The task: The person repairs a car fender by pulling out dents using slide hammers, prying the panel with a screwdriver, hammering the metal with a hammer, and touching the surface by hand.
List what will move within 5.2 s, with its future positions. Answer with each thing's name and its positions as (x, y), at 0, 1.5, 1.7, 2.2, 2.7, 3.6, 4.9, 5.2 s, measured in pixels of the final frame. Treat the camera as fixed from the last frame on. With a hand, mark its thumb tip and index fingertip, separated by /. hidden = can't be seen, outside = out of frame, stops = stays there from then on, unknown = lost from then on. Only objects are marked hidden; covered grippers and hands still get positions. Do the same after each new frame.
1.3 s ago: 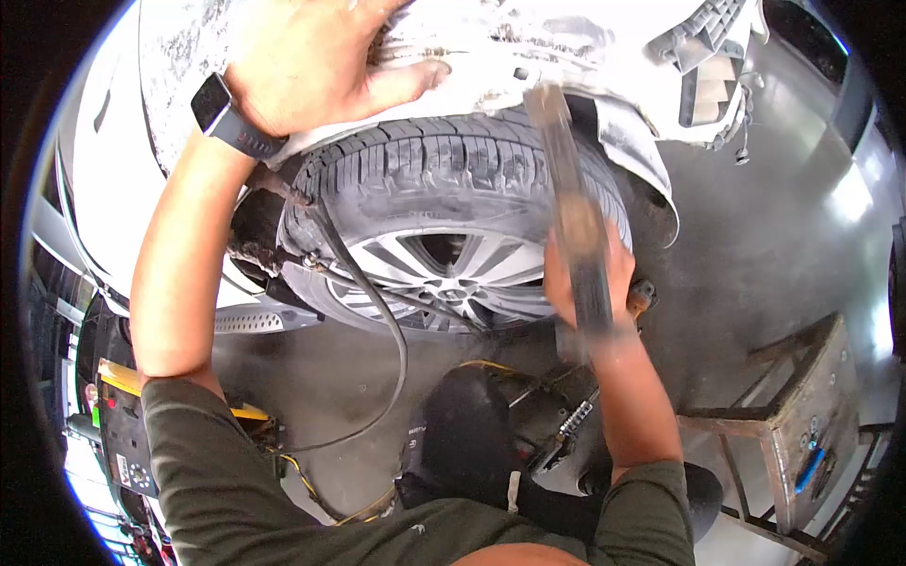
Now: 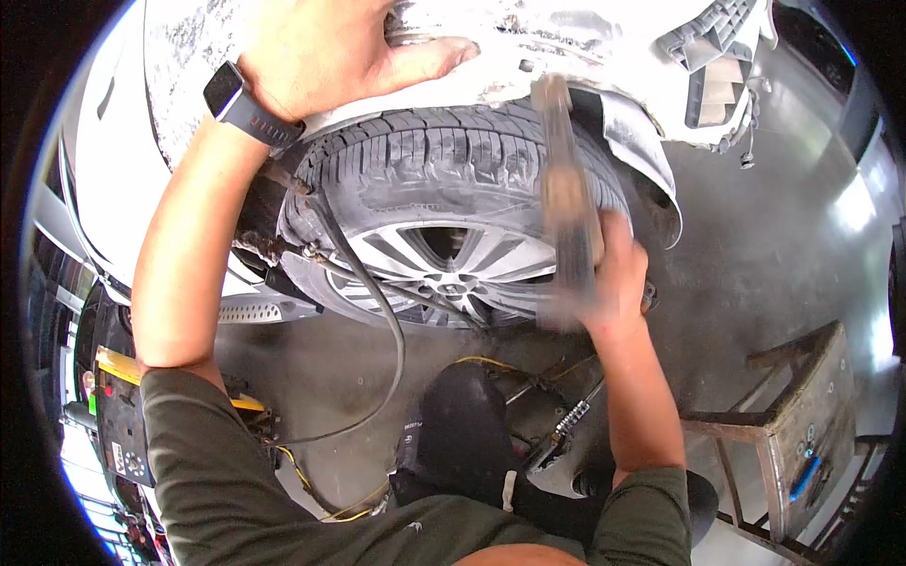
body hammer with wooden handle: (569, 205) (541, 200) (543, 189) (590, 220) (588, 220) (665, 284) (565, 335) (576, 334)
left hand: (450, 35)/outside (469, 33)/outside (467, 32)/outside (458, 30)/outside (474, 36)/outside (459, 29)/outside (516, 114)/outside (525, 142)/(485, 2)
right hand: (562, 236)/(584, 222) (552, 241)/(571, 225) (548, 241)/(572, 227) (537, 267)/(559, 235) (532, 250)/(558, 223) (586, 336)/(592, 341) (547, 364)/(560, 366) (561, 360)/(572, 363)

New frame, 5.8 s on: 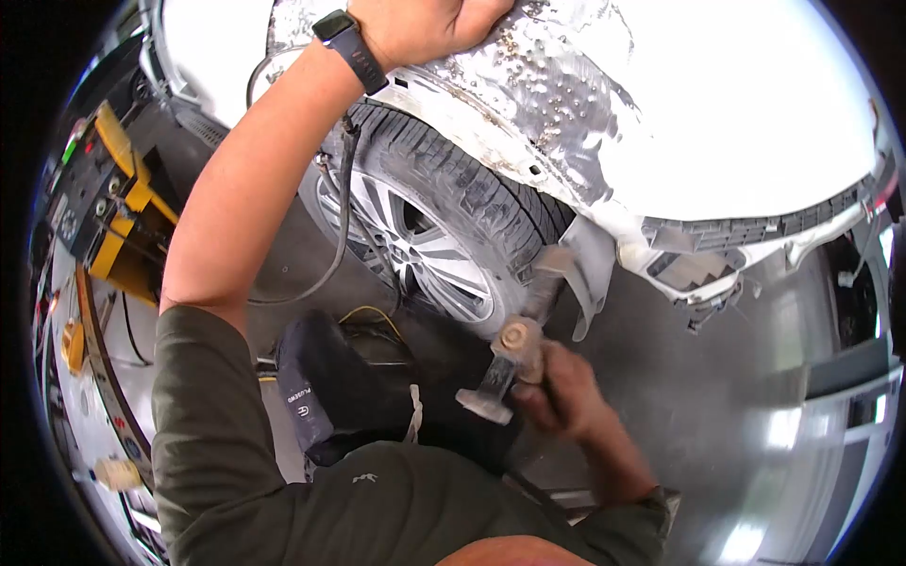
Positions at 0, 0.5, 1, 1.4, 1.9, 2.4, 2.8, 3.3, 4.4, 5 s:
body hammer with wooden handle: (520, 347) (481, 285) (528, 265) (533, 258) (536, 252) (547, 258) (504, 246) (480, 242) (496, 278) (485, 326)
left hand: outside outside outside (494, 2)/outside outside (495, 2)/outside outside outside outside (506, 4)/outside
right hand: (517, 393)/(519, 361) (479, 326)/(518, 306) (509, 306)/(540, 283) (511, 304)/(544, 281) (501, 313)/(531, 290) (505, 309)/(529, 289) (477, 305)/(508, 281) (465, 293)/(492, 273) (477, 306)/(502, 286) (480, 331)/(510, 302)

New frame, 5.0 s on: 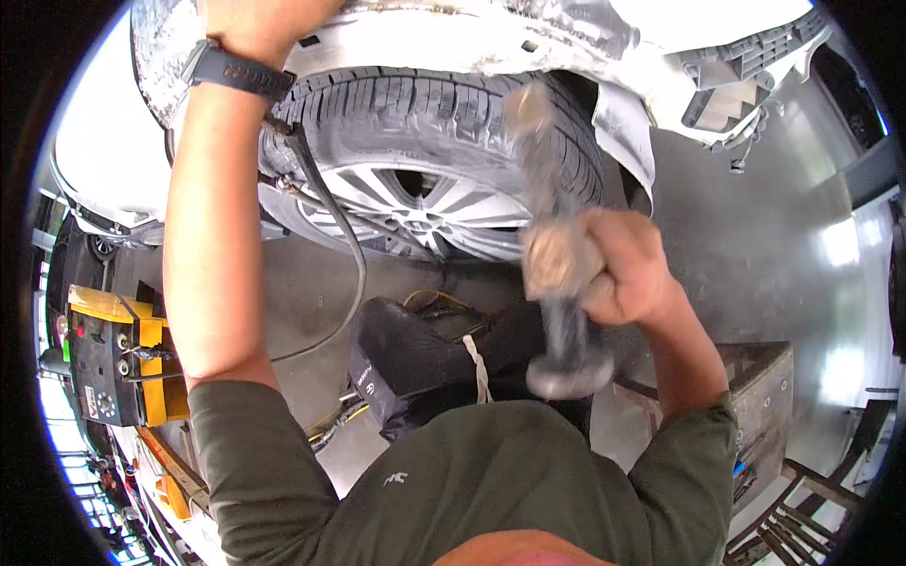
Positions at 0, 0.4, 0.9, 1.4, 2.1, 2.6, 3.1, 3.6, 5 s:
body hammer with wooden handle: (558, 258) (579, 173) (569, 176) (611, 276) (615, 358) (614, 355) (612, 353) hidden hidden
right hand: (556, 267)/(571, 217) (564, 238)/(578, 199) (556, 238)/(572, 205) (591, 299)/(594, 290) (597, 366)/(604, 372) (600, 364)/(611, 369) (602, 360)/(620, 365) (634, 301)/(640, 291) (591, 133)/(584, 93)

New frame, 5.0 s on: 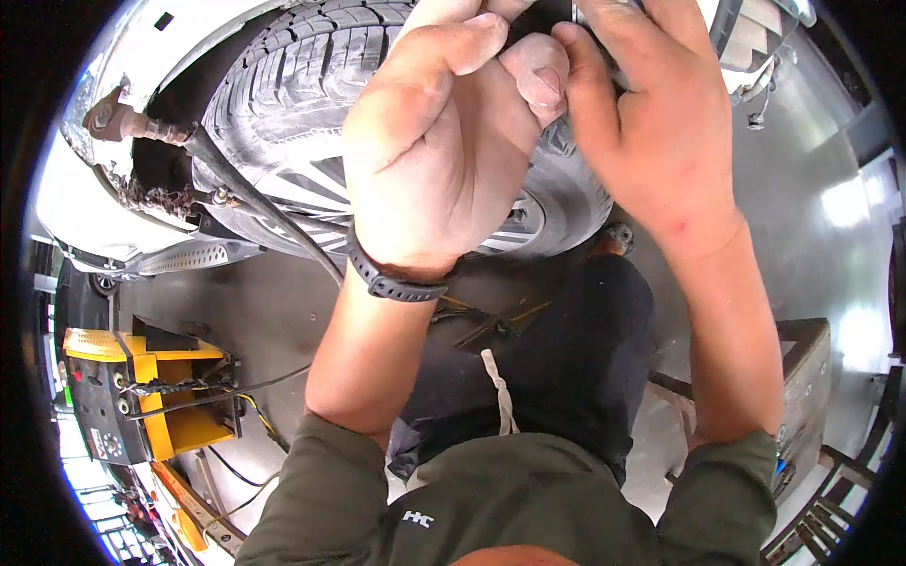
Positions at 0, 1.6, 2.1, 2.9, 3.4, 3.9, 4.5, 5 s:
large steel slide hammer: hidden (456, 350) (456, 350) (435, 362) (389, 338) (581, 396) (601, 375) (643, 390)
left hand: (493, 39)/outside (414, 17)/outside unknown

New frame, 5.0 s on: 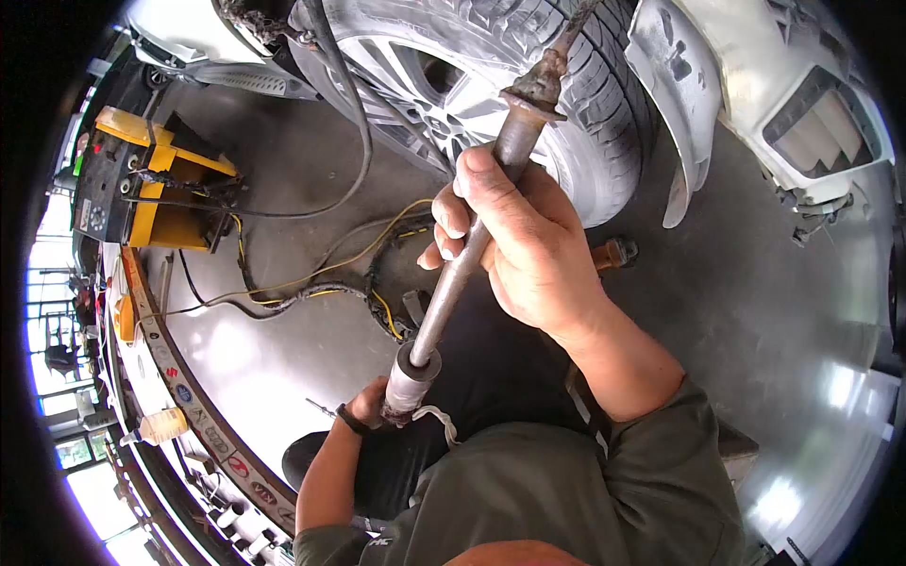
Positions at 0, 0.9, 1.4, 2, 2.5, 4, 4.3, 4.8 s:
large steel slide hammer: (474, 243) (463, 240) (443, 369) (461, 443) (497, 489) (454, 438) (441, 430) (462, 455)
left hand: (391, 376)/(417, 385) (368, 402)/(403, 412) outside outside outside outside outside outside
right hand: (475, 134)/(461, 188) (512, 98)/(483, 179) (556, 70)/(574, 205) outside (648, 535)/outside outside outside outside

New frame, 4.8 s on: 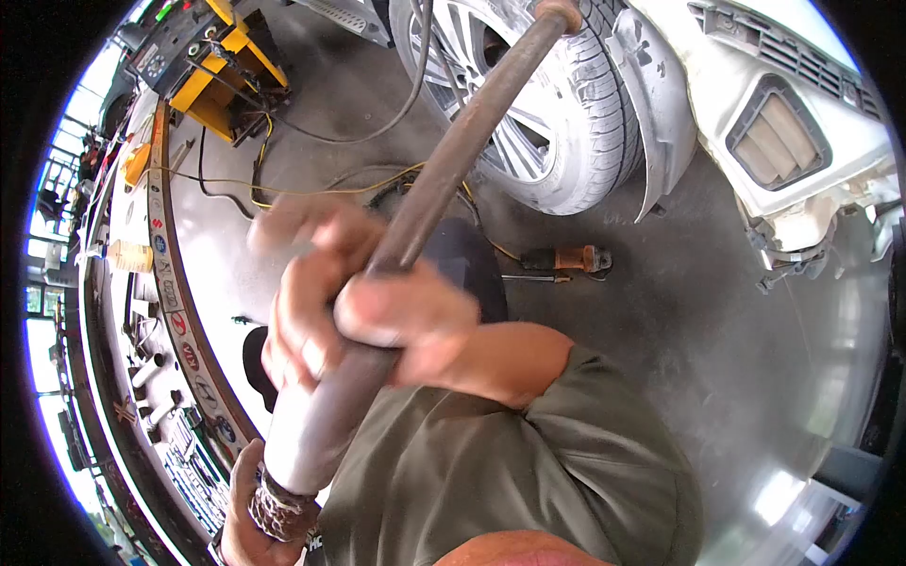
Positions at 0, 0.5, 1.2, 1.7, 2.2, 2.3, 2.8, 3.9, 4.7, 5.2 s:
large steel slide hammer: (413, 226) (414, 261) (405, 203) (417, 202) (410, 194) (409, 195) (365, 191) (385, 190) (414, 177) (465, 188)
left hand: (274, 494)/(262, 445) (262, 519)/(238, 463) (278, 464)/(259, 385) (284, 456)/(264, 380) (271, 460)/(262, 385) (269, 457)/(262, 381) (290, 403)/(297, 363) (465, 352)/(503, 333) (480, 301)/(525, 294) (319, 375)/(338, 346)
right hand: (364, 256)/(288, 203) (271, 448)/(259, 406) (260, 299)/(279, 295) (267, 287)/(286, 290) (258, 264)/(277, 275) (260, 256)/(278, 268) (326, 226)/(325, 251) (335, 253)/(341, 256) (363, 248)/(364, 256) (369, 219)/(366, 238)

